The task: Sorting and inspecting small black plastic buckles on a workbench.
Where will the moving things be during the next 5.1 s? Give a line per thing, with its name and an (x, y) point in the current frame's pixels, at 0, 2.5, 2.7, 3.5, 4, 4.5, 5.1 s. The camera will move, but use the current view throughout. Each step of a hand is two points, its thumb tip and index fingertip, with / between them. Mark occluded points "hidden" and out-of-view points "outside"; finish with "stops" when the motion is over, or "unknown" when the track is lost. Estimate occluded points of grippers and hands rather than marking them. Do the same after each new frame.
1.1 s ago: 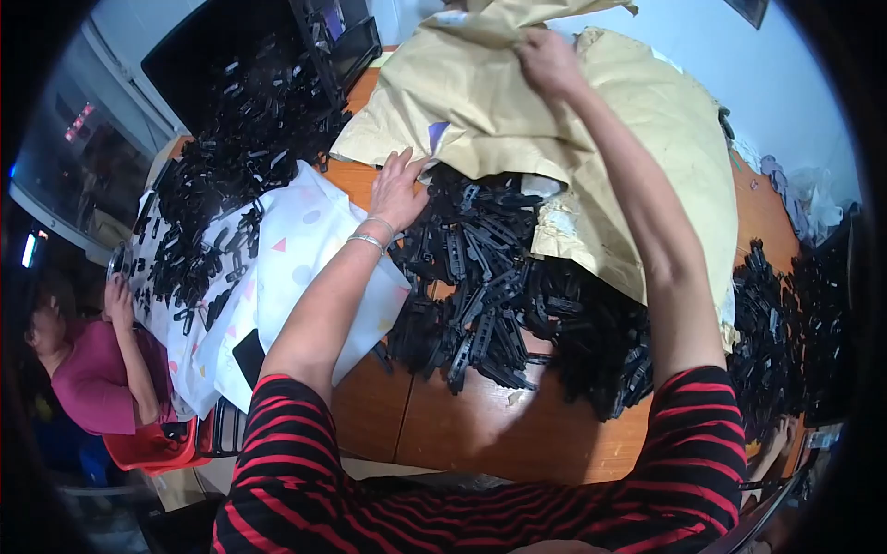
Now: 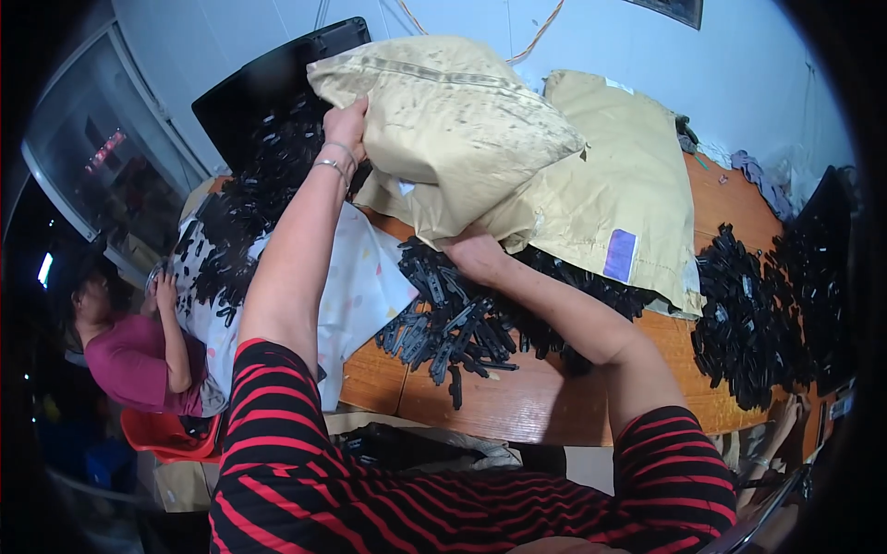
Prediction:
tan paper sack with purple label: (441, 127) (423, 198) (424, 196) (413, 199) (432, 198) (434, 201) (454, 135)
right hand: (452, 253)/(444, 240) (520, 115)/(545, 82) (515, 120)/(541, 100) (498, 91)/(495, 87) (493, 91)/(489, 82) (538, 90)/(536, 86) (496, 173)/(505, 152)

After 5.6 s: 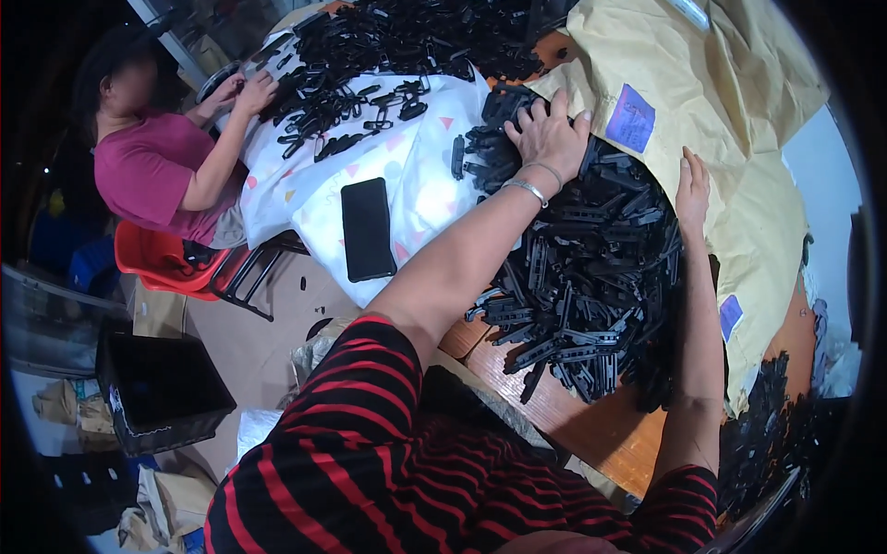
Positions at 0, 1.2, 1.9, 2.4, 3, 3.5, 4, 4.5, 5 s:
tan paper sack with purple label: (672, 97) (700, 282) stops
pile of black plastic buckle parts: (575, 256) (567, 272) (600, 226) (592, 254) stops
long black plastic buckle piece: hidden hidden hidden hidden hidden (552, 321) (552, 376) (528, 408) (480, 424)
short black plastic buckle piece: hidden hidden hidden hidden (642, 351) (593, 383) (569, 389) (538, 399) hidden
left hand: (585, 117)/(559, 95) (541, 338)/(563, 276) (536, 299)/(573, 262) (529, 289)/(564, 264) (551, 311)/(558, 310) (549, 322)/(564, 308) (551, 392)/(564, 368) (532, 421)/(541, 400) (480, 418)/(481, 411)
right hand: (683, 160)/(686, 147) (576, 344)/(592, 316) (538, 315)/(560, 273) (606, 327)/(621, 307) (631, 357)/(639, 342) (596, 389)/(604, 379) (564, 399)/(576, 385) (536, 407)/(554, 393) (520, 417)/(539, 404)

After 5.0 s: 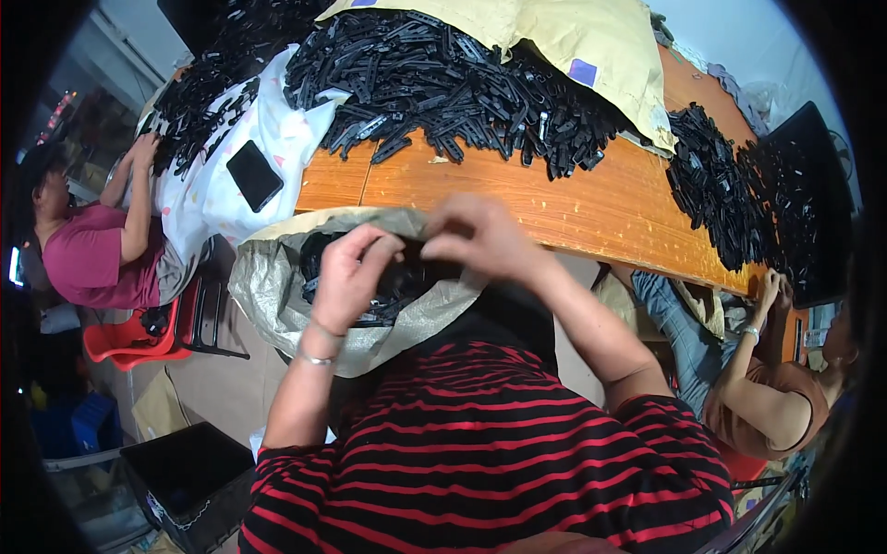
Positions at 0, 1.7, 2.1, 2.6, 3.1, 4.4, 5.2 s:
long black plastic buckle piece: hidden (442, 168) (448, 171) (439, 167) (431, 192) hidden hidden
short black plastic buckle piece: hidden (499, 187) (480, 164) (460, 171) (447, 192) hidden hidden
short black plastic buckle piece: hidden hidden hidden hidden hidden (481, 168) (458, 165)
left hand: (396, 246)/(394, 241) (437, 163)/(441, 152) (444, 170)/(447, 157) (452, 180)/(447, 155) (449, 203)/(444, 183) (435, 155)/(430, 148) (445, 178)/(446, 153)
right hand: (437, 232)/(447, 214) (513, 184)/(495, 172) (486, 173)/(486, 158) (468, 184)/(465, 166) (442, 207)/(463, 188) (492, 168)/(482, 160) (462, 178)/(461, 159)

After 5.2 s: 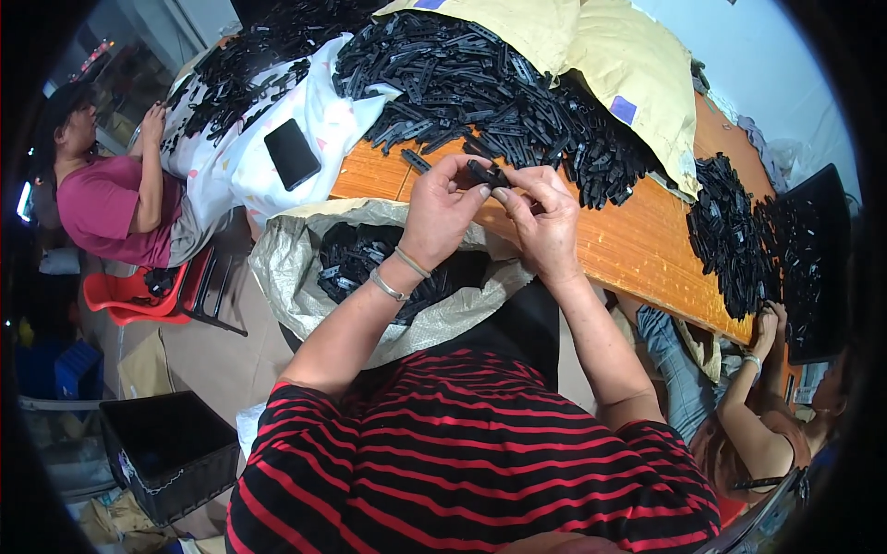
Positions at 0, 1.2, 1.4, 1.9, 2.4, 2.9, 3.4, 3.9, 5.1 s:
long black plastic buckle piece: (480, 172) (459, 202) (463, 197) (467, 205) (467, 191) (435, 204) (456, 195) (465, 212) hidden
short black plastic buckle piece: (499, 179) (472, 205) (472, 203) (480, 205) (485, 195) (528, 193) (478, 205) (477, 211) hidden
left hand: (485, 189)/(489, 165) (481, 210)/(477, 195) (484, 209)/(477, 187) (492, 214)/(484, 200) (474, 205)/(475, 185) (441, 213)/(444, 202) (463, 207)/(465, 183) (476, 218)/(475, 190) (413, 168)/(424, 153)
right hand: (501, 191)/(503, 173) (478, 216)/(483, 193) (473, 213)/(482, 189) (480, 220)/(486, 196) (486, 213)/(488, 191) (524, 207)/(532, 200) (481, 220)/(484, 198) (477, 218)/(492, 183) (563, 184)/(577, 183)

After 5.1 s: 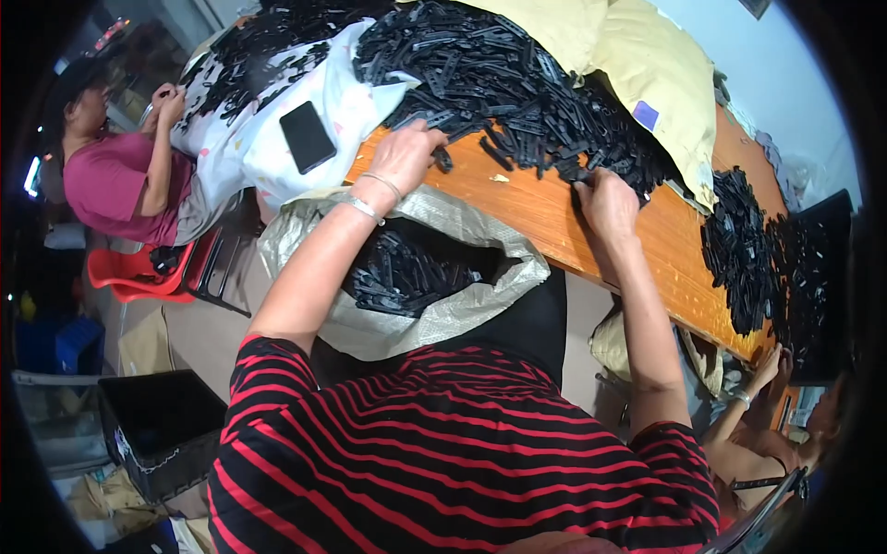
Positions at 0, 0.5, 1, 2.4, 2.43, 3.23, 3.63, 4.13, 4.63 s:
long black plastic buckle piece: (441, 155) (435, 144) (482, 172) (486, 181) (484, 183) hidden hidden hidden hidden
short black plastic buckle piece: (585, 180) (534, 197) (538, 168) (503, 191) (500, 191) hidden hidden hidden hidden
short black plastic buckle piece: hidden (515, 196) (515, 196) (515, 196) (515, 196) (515, 196) (512, 192) (512, 187) (511, 162)
left hand: (428, 158)/(440, 142) (436, 151)/(431, 143) (478, 162)/(488, 158) (500, 200)/(496, 168) (499, 202)/(494, 170) (418, 238)/(415, 231) (477, 152)/(483, 146) (483, 150)/(484, 144) (502, 176)/(506, 166)
right hand: (578, 183)/(593, 183) (555, 197)/(556, 185) (540, 175)/(541, 161) (503, 203)/(507, 180) (501, 203)/(507, 179) (474, 235)/(485, 226) (506, 197)/(525, 197) (509, 199)/(527, 197) (514, 172)/(516, 164)

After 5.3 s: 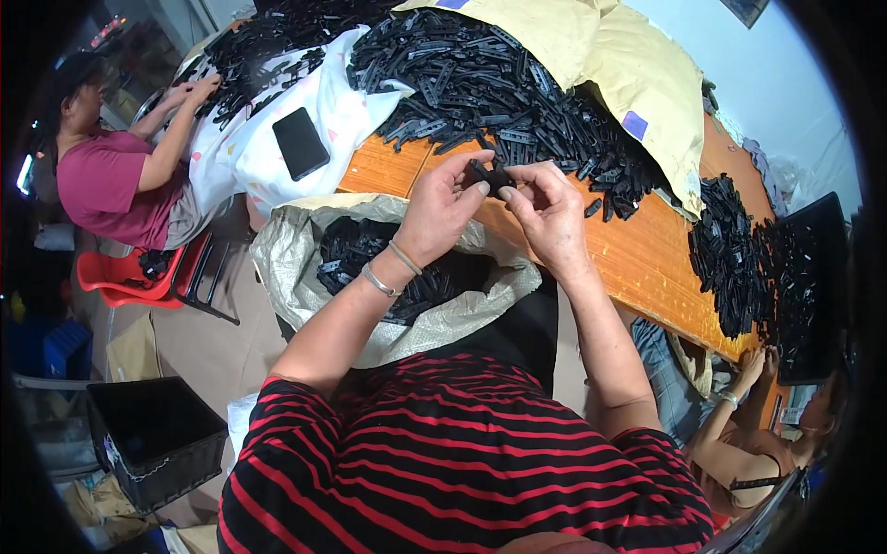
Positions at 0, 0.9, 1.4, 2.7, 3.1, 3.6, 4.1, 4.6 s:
short black plastic buckle piece: (503, 179) (469, 215) hidden hidden hidden hidden hidden hidden
long black plastic buckle piece: (482, 173) (464, 210) hidden hidden hidden hidden hidden hidden
long black plastic buckle piece: hidden hidden hidden (485, 168) (496, 175) (501, 180) (506, 188) (448, 212)
short black plastic buckle piece: (552, 187) (552, 187) (547, 187) (542, 205) (515, 182) (516, 188) (519, 191) hidden
left hand: (486, 186)/(491, 154) (471, 224)/(476, 207) (466, 177)/(469, 169) (492, 183)/(490, 168) (505, 194)/(508, 174) (511, 204)/(511, 171) (517, 200)/(513, 177) (470, 220)/(466, 221)
right hand: (507, 191)/(509, 176) (461, 232)/(479, 214) (545, 195)/(549, 181) (542, 213)/(549, 205) (514, 197)/(523, 183) (518, 199)/(528, 190) (515, 200)/(529, 182) (472, 244)/(492, 228)

